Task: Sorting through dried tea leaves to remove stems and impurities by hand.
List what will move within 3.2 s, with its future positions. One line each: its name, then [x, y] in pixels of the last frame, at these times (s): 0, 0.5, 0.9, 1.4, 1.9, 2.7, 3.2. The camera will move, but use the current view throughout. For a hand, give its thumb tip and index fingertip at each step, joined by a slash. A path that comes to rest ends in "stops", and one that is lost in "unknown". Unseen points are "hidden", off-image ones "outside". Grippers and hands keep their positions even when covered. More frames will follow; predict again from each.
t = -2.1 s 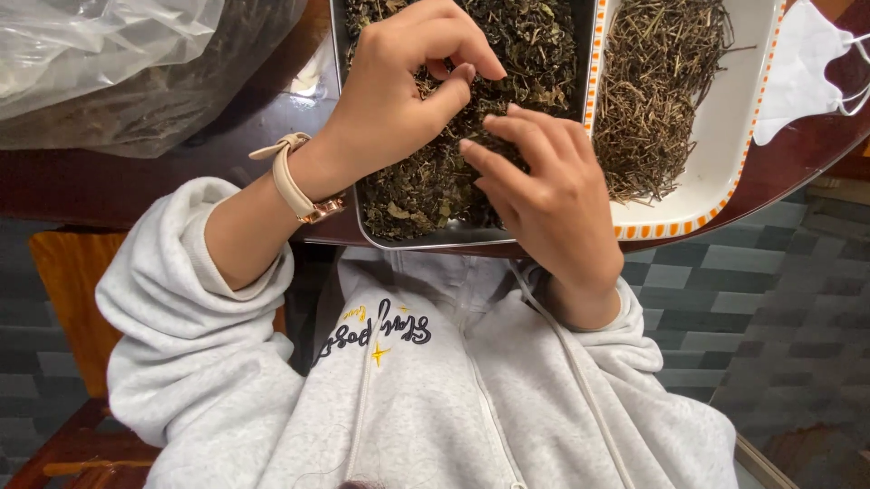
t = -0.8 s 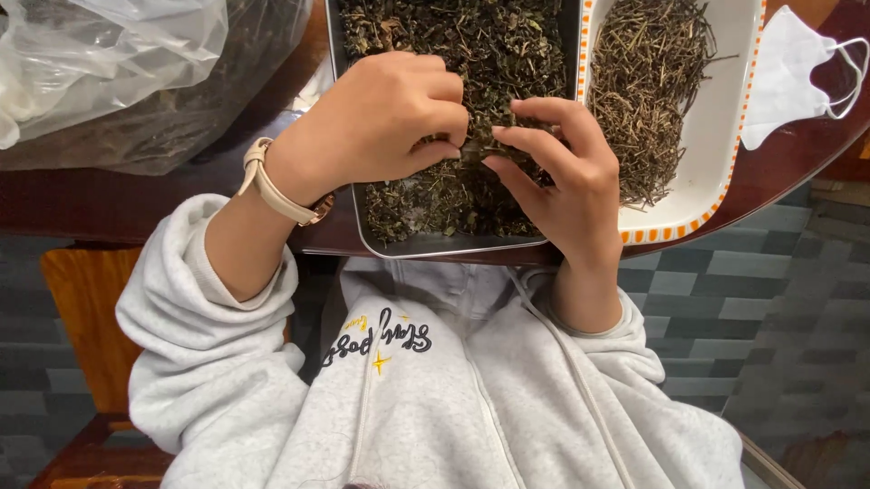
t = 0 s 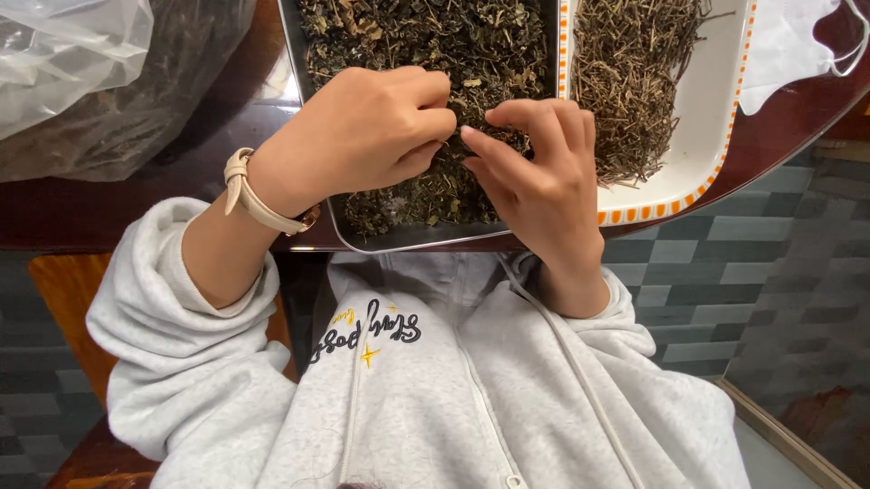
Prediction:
left hand: [433, 130]/[413, 139] [450, 129]/[453, 129] [459, 125]/[456, 129] [483, 175]/[476, 165] [483, 175]/[485, 159] [418, 123]/[420, 12] [408, 136]/[445, 87]
right hand: [467, 147]/[471, 132] [516, 118]/[517, 126] [525, 145]/[537, 151] [488, 185]/[501, 177] [478, 174]/[492, 170] [625, 91]/[661, 73] [584, 115]/[636, 73]

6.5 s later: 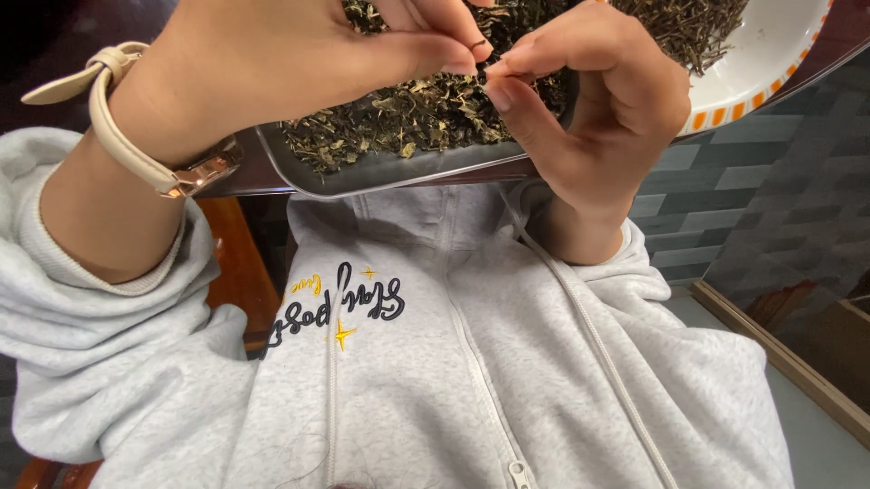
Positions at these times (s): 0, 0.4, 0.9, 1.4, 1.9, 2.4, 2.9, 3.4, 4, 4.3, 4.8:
small dried tea stem: [481, 48] [485, 77] outside hidden hidden hidden hidden hidden hidden hidden hidden
small dried tea stem: hidden hidden hidden hidden hidden [456, 28] [478, 48] [477, 56] [465, 65] hidden hidden
left hand: [478, 43]/[476, 56] [489, 76]/[460, 59] [419, 75]/[383, 59] [420, 26]/[402, 36] outside [449, 24]/[449, 23] [457, 43]/[469, 42] [471, 65]/[465, 54] [458, 56]/[452, 69] [454, 74]/[444, 72] [405, 83]/[352, 20]
right hand: [496, 61]/[520, 64] [476, 78]/[497, 62] outside [512, 34]/[523, 5] [424, 22]/[440, 32] [471, 26]/[468, 30] [484, 45]/[498, 64] [487, 58]/[499, 76] [458, 77]/[474, 46] [501, 58]/[503, 64] outside

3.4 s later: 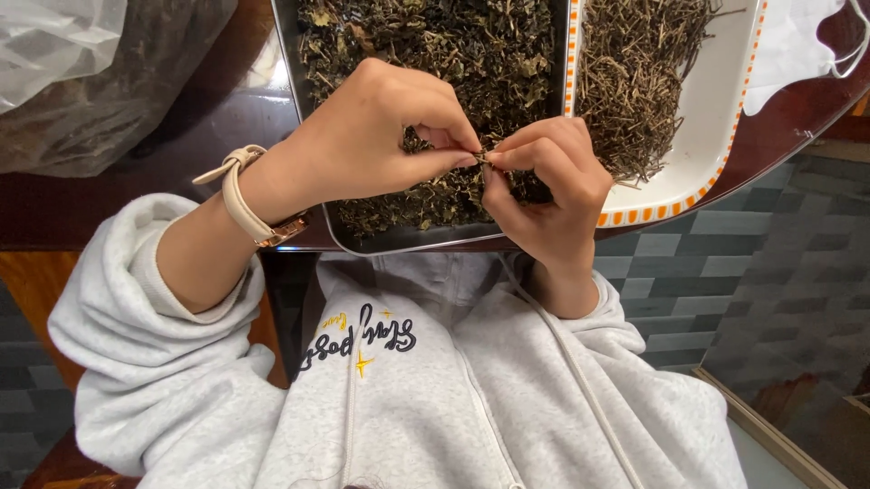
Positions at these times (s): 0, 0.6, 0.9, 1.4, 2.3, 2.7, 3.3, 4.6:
left hand: [477, 161]/[473, 154] [469, 156]/[464, 163] [465, 166]/[458, 164] [426, 169]/[393, 125] [450, 107]/[464, 102] [440, 92]/[459, 85] [454, 95]/[463, 91] [470, 149]/[474, 131]
right hand: [489, 158]/[496, 170] [468, 169]/[479, 151] [498, 159]/[499, 163] [618, 109]/[619, 89] [494, 142]/[490, 131] [486, 134]/[482, 126] [470, 109]/[472, 119] [478, 139]/[485, 142]

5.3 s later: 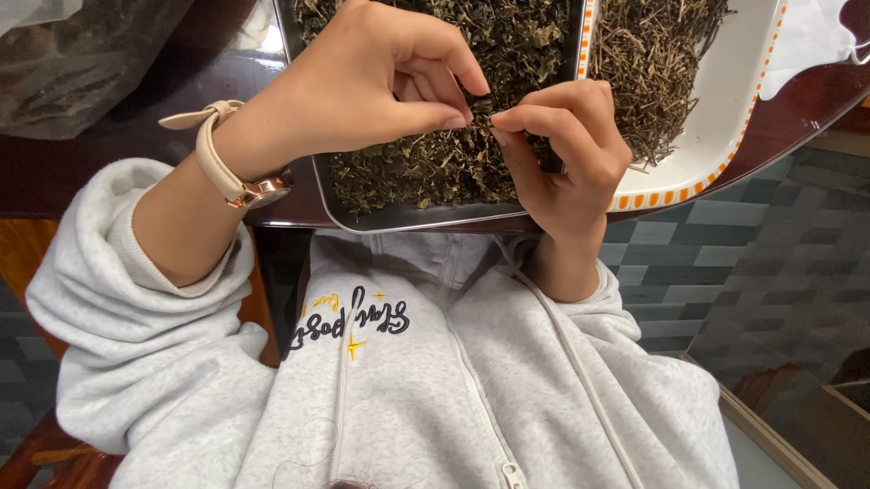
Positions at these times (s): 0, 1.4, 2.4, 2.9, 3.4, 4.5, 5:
small dried tea stem: hidden hidden [488, 139] [489, 132] [509, 128] hidden hidden
left hand: [470, 125]/[481, 99] [420, 160]/[424, 112] [488, 144]/[474, 131] [479, 138]/[480, 125] [465, 104]/[469, 91] [452, 102]/[437, 102] [444, 103]/[450, 106]
right hand: [500, 112]/[502, 120] [661, 76]/[679, 55] [467, 160]/[494, 142] [497, 136]/[504, 135] [510, 141]/[519, 144] [631, 88]/[633, 76] [544, 125]/[542, 117]

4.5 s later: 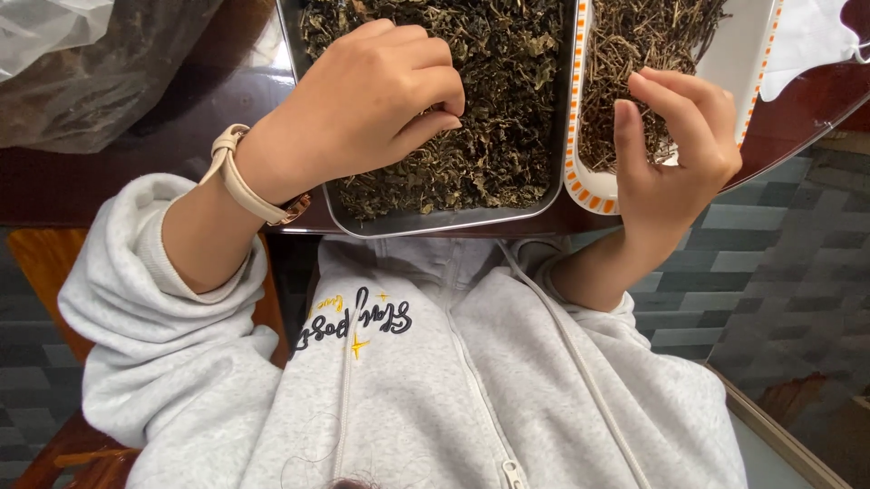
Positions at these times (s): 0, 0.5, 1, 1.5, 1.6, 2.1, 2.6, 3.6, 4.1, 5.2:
clump of dried tea leaves: hidden hidden hidden hidden [465, 111] [447, 120] [481, 100] [472, 85] hidden hidden
left hand: [455, 112]/[441, 112] [447, 113]/[454, 115] [472, 150]/[477, 143] [459, 97]/[432, 70] [448, 121]/[421, 76] [394, 158]/[412, 93] [431, 107]/[475, 67] [382, 30]/[399, 60] [453, 136]/[434, 124] [442, 100]/[419, 102]
right hand: [629, 93]/[632, 82] [543, 131]/[541, 123] [493, 146]/[493, 140] [471, 157]/[479, 128] [477, 176]/[494, 123] [453, 174]/[454, 96] [512, 131]/[512, 59] [473, 168]/[474, 163] [496, 131]/[486, 128] [498, 130]/[499, 134]

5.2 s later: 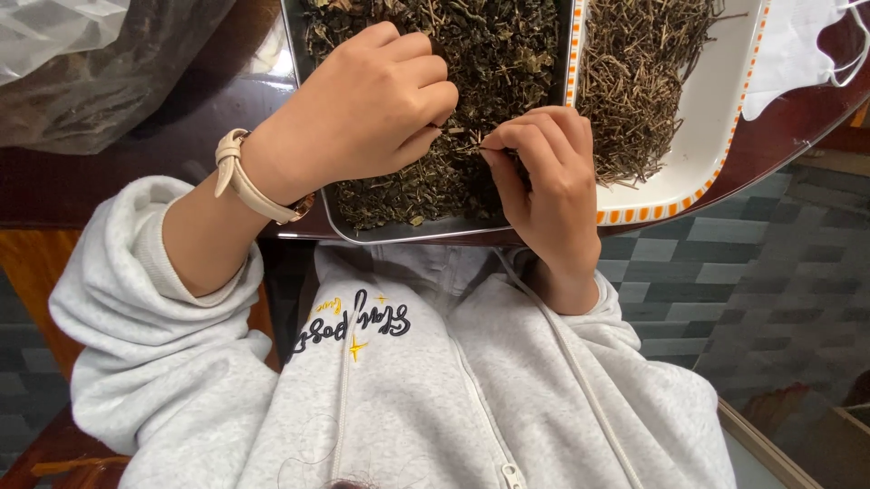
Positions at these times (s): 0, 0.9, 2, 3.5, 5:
left hand: [439, 112]/[417, 113] [454, 141]/[445, 143] [441, 89]/[429, 96] [456, 125]/[437, 131] [427, 145]/[426, 146]
right hand: [493, 142]/[494, 146] [499, 146]/[502, 154] [613, 108]/[609, 113] [469, 154]/[475, 154] [637, 111]/[638, 103]

